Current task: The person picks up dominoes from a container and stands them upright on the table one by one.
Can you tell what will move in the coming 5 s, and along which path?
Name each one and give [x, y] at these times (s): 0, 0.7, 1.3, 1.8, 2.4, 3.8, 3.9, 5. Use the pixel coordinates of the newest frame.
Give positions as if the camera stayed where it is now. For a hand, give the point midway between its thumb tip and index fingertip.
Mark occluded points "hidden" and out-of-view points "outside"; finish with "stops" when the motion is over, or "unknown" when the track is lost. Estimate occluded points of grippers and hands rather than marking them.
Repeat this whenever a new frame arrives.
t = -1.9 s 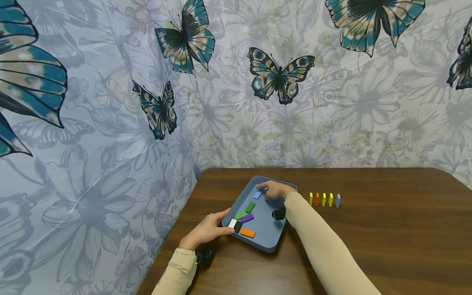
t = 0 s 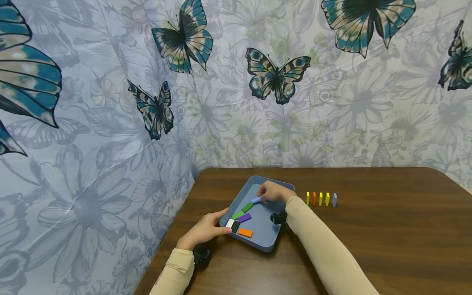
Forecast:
light blue domino: [256, 200] [259, 192] [269, 192] [282, 186] [305, 182] [343, 195] stops
right hand: [260, 200] [262, 192] [274, 190] [285, 183] [307, 175] [345, 188] [344, 191] [342, 193]

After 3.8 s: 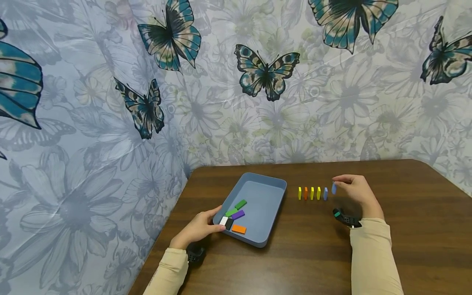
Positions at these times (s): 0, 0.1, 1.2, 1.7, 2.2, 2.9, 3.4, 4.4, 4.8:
right hand: [336, 182] [335, 185] [333, 186] [333, 187] [336, 183] [297, 168] [245, 188] [245, 203] [244, 206]

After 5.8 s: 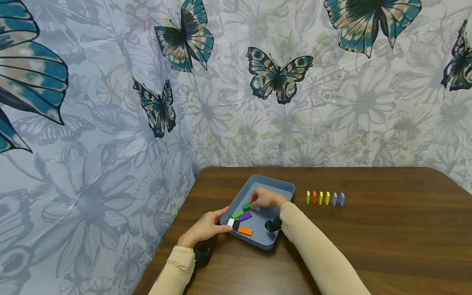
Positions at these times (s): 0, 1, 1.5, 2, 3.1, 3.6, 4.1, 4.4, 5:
dark green domino: [248, 206] [253, 195] [267, 195] [282, 199] [306, 205] [308, 212] stops
right hand: [251, 208] [254, 192] [270, 191] [285, 194] [305, 203] [308, 208] [309, 211] stops

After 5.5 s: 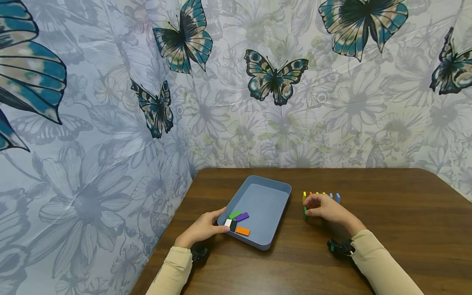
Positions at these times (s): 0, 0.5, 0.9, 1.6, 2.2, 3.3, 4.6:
right hand: [305, 211] [300, 199] [270, 192] [243, 200] [245, 210] [245, 218] [249, 214]

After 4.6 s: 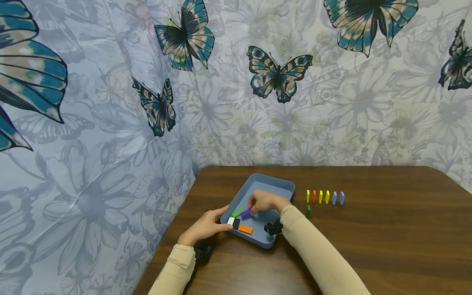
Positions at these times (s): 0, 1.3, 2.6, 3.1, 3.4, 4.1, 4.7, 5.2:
purple domino: [246, 212] [260, 205] [298, 201] [312, 201] [315, 202] [318, 210] stops
right hand: [251, 214] [260, 202] [297, 197] [311, 197] [314, 199] [315, 207] stops

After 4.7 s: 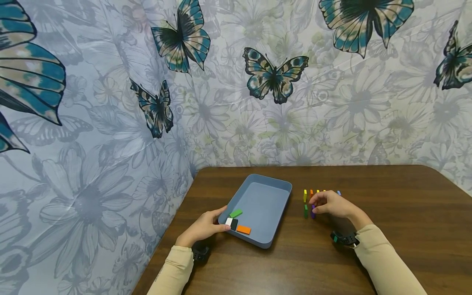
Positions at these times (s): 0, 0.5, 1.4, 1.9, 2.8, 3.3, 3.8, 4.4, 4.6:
right hand: [312, 210] [312, 210] [307, 200] [282, 195] [245, 206] [241, 216] [241, 224] [243, 229] [243, 229]

